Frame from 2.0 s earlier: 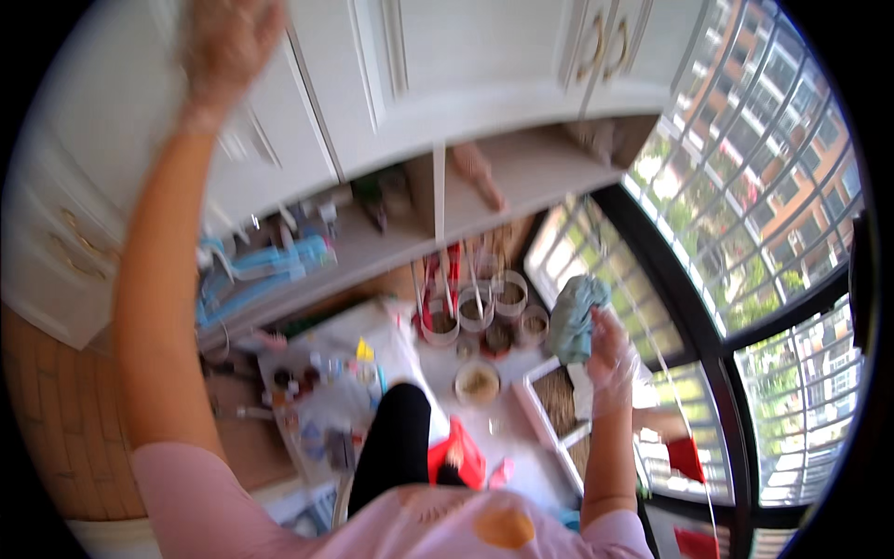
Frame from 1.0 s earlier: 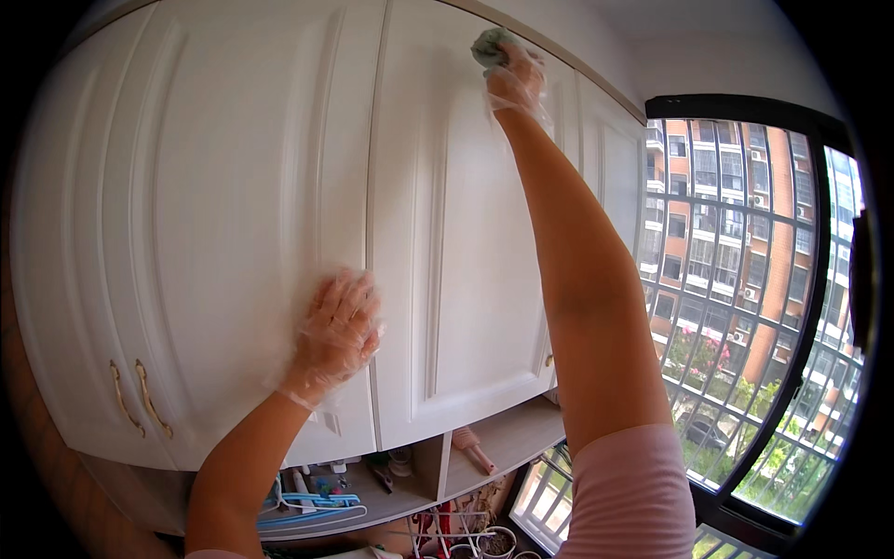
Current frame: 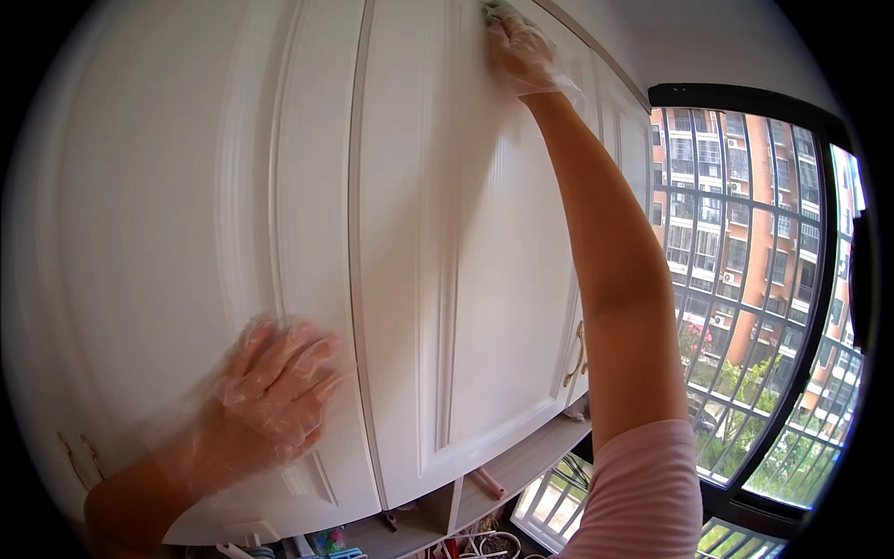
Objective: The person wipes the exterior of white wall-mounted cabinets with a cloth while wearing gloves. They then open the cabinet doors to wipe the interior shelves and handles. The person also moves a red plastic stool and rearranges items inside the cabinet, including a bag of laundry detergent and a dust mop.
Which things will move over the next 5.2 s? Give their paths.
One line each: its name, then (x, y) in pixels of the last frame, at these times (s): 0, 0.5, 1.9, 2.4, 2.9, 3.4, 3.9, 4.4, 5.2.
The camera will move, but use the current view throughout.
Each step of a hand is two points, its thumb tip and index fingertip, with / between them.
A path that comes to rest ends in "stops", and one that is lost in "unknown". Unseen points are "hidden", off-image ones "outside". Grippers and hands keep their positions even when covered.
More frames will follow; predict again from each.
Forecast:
green cleaning cloth: (496, 13) (570, 47) (556, 321) (558, 429) (539, 513) (500, 511) (531, 189) (479, 34) (546, 66)
left hand: (315, 413)/(331, 385) (303, 418)/(314, 392) (306, 405)/(331, 374) (331, 419)/(351, 393) (514, 526)/(516, 520) (480, 521)/(474, 509) (300, 359)/(313, 303) (304, 369)/(308, 309) (304, 364)/(316, 304)
right hand: (498, 27)/(505, 11) (559, 59)/(559, 57) (558, 344)/(559, 320) (572, 422)/(560, 414) (564, 504)/(550, 485) (493, 501)/(484, 495) (535, 203)/(539, 183) (479, 56)/(479, 41) (545, 78)/(545, 56)

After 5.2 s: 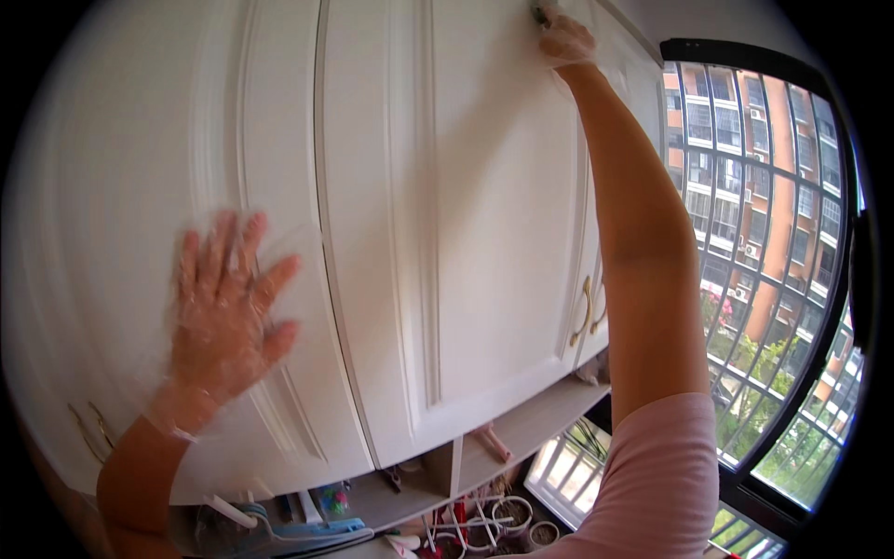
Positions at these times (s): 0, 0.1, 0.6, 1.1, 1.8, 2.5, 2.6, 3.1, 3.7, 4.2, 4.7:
green cleaning cloth: (541, 15) (552, 42) (534, 340) (539, 22) (505, 252) (461, 392) (414, 413) (518, 354) (449, 357) (508, 368) (534, 370)
left hand: (284, 318)/(293, 257) (282, 315)/(295, 257) (277, 314)/(293, 252) (291, 320)/(298, 256) (277, 310)/(290, 253) (281, 302)/(301, 256) (277, 301)/(294, 254) (282, 301)/(301, 252) (280, 304)/(297, 254) (274, 304)/(295, 256) (287, 303)/(303, 255)
right hand: (540, 26)/(538, 5) (552, 61)/(549, 35) (543, 361)/(529, 342) (548, 40)/(549, 6) (530, 274)/(514, 248) (471, 422)/(456, 407) (435, 432)/(417, 420) (519, 370)/(524, 357) (460, 375)/(455, 359) (514, 382)/(512, 369) (530, 390)/(536, 371)

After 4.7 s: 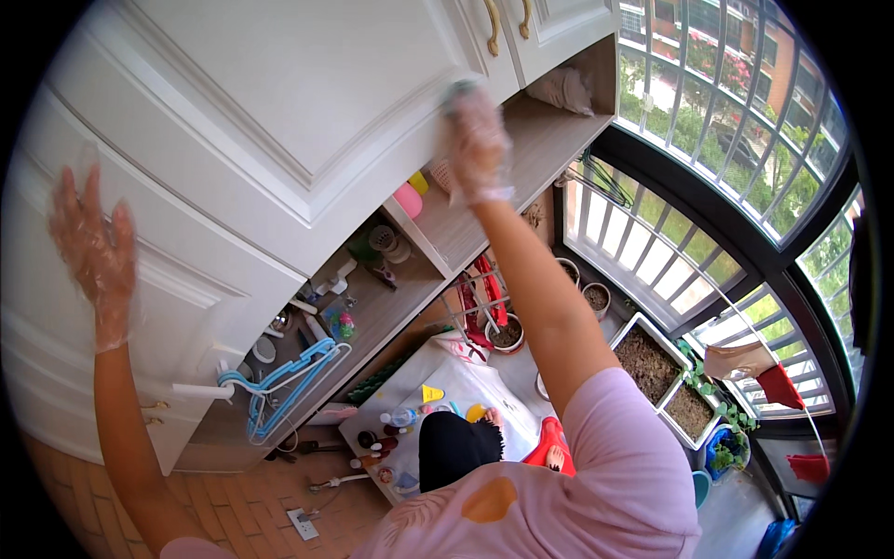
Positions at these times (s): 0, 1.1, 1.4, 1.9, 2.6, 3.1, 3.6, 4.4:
green cleaning cloth: (458, 98) (501, 30) outside (474, 13) (475, 15) (512, 33) (495, 17) (490, 15)
right hand: (466, 123)/(458, 98) (495, 29)/(501, 23) outside (480, 21)/(481, 21) (484, 25)/(488, 21) (514, 25)/(515, 20) (490, 2)/(493, 3) (483, 1)/(486, 4)

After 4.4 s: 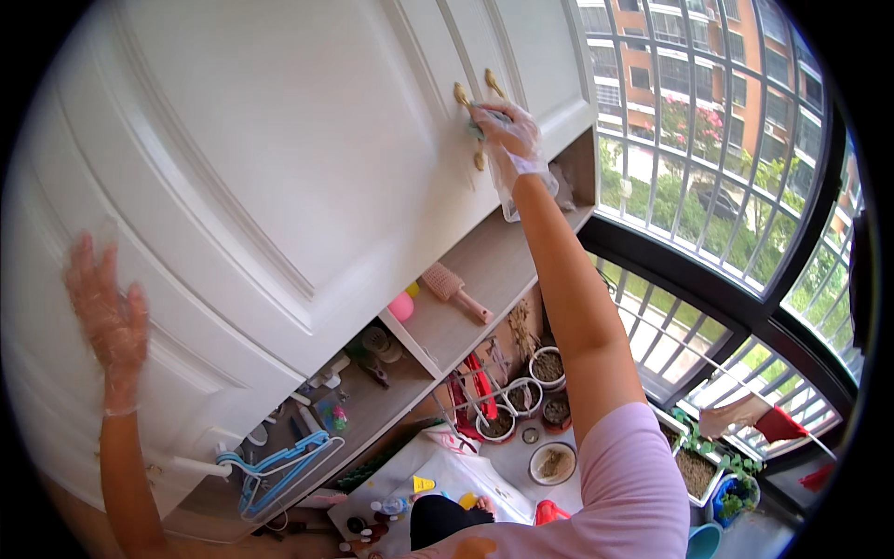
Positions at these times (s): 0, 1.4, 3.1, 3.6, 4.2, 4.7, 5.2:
green cleaning cloth: (482, 126) (600, 462) (610, 497) (614, 506) (575, 517) (564, 523) (558, 519)
right hand: (476, 111)/(478, 113) (600, 447)/(594, 451) (613, 483)/(608, 487) (615, 491)/(611, 496) (572, 503)/(568, 508) (558, 512)/(556, 515) (551, 510)/(550, 511)

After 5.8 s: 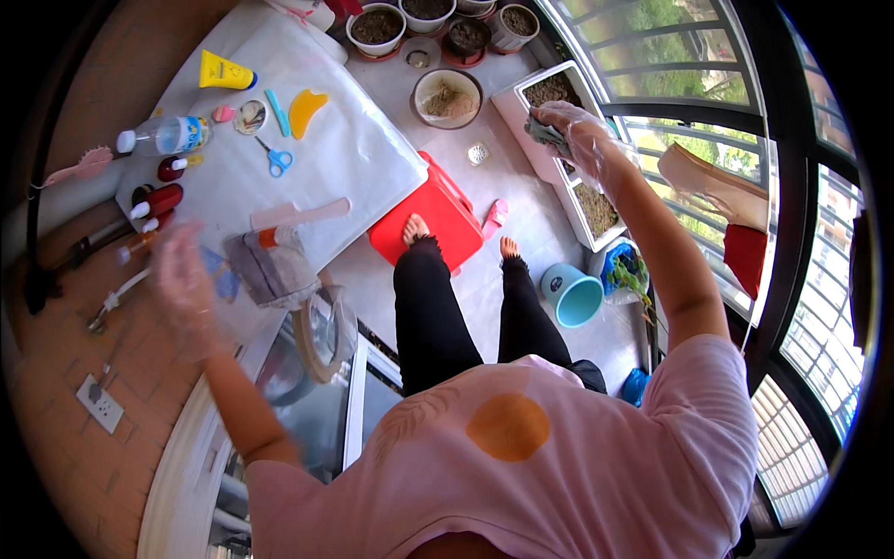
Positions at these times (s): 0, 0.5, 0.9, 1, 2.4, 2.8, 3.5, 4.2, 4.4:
green cleaning cloth: (546, 134) (558, 180) (624, 218) (632, 217) (586, 288) (571, 277) (579, 263) (489, 149) (471, 140)
left hand: (188, 239)/(190, 227) (311, 368)/(318, 359) (425, 441)/(427, 434) (426, 492)/(419, 485) (414, 384)/(404, 372) (393, 347)/(386, 334) (433, 245)/(423, 221) (404, 184)/(405, 171) (397, 194)/(399, 187)
right hand: (539, 110)/(531, 112) (556, 164)/(550, 162) (624, 203)/(621, 203) (632, 203)/(629, 205) (587, 277)/(584, 280) (567, 265)/(565, 268) (571, 251)/(569, 249) (484, 137)/(483, 142) (466, 126)/(466, 134)

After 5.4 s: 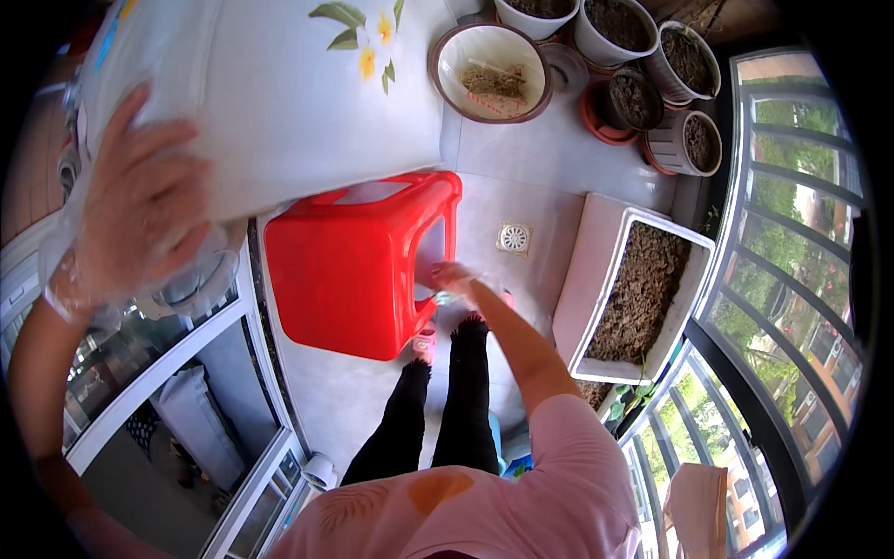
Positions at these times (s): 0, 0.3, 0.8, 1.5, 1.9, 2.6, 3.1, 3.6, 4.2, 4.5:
green cleaning cloth: (441, 293) (433, 297) (572, 336) (596, 278) (595, 329) (596, 427) (608, 429) (788, 319) (818, 161) hidden
red plastic stool: (356, 268) (366, 265) (506, 307) (530, 243) (551, 268) stops
left hand: (192, 205)/(184, 201) (202, 175)/(213, 160) (204, 175)/(212, 150) (207, 198)/(206, 177) (219, 210)/(219, 184) (234, 191)/(236, 151) (256, 176)/(258, 142) (243, 233)/(257, 199) (230, 193)/(246, 164) (228, 201)/(243, 173)
right hand: (438, 276)/(430, 269) (429, 287)/(426, 284) (573, 309)/(565, 299) (600, 251)/(591, 245) (606, 307)/(597, 302) (610, 404)/(601, 406) (625, 415)/(616, 414) (809, 291)/(803, 294) (822, 135)/(819, 126) unknown

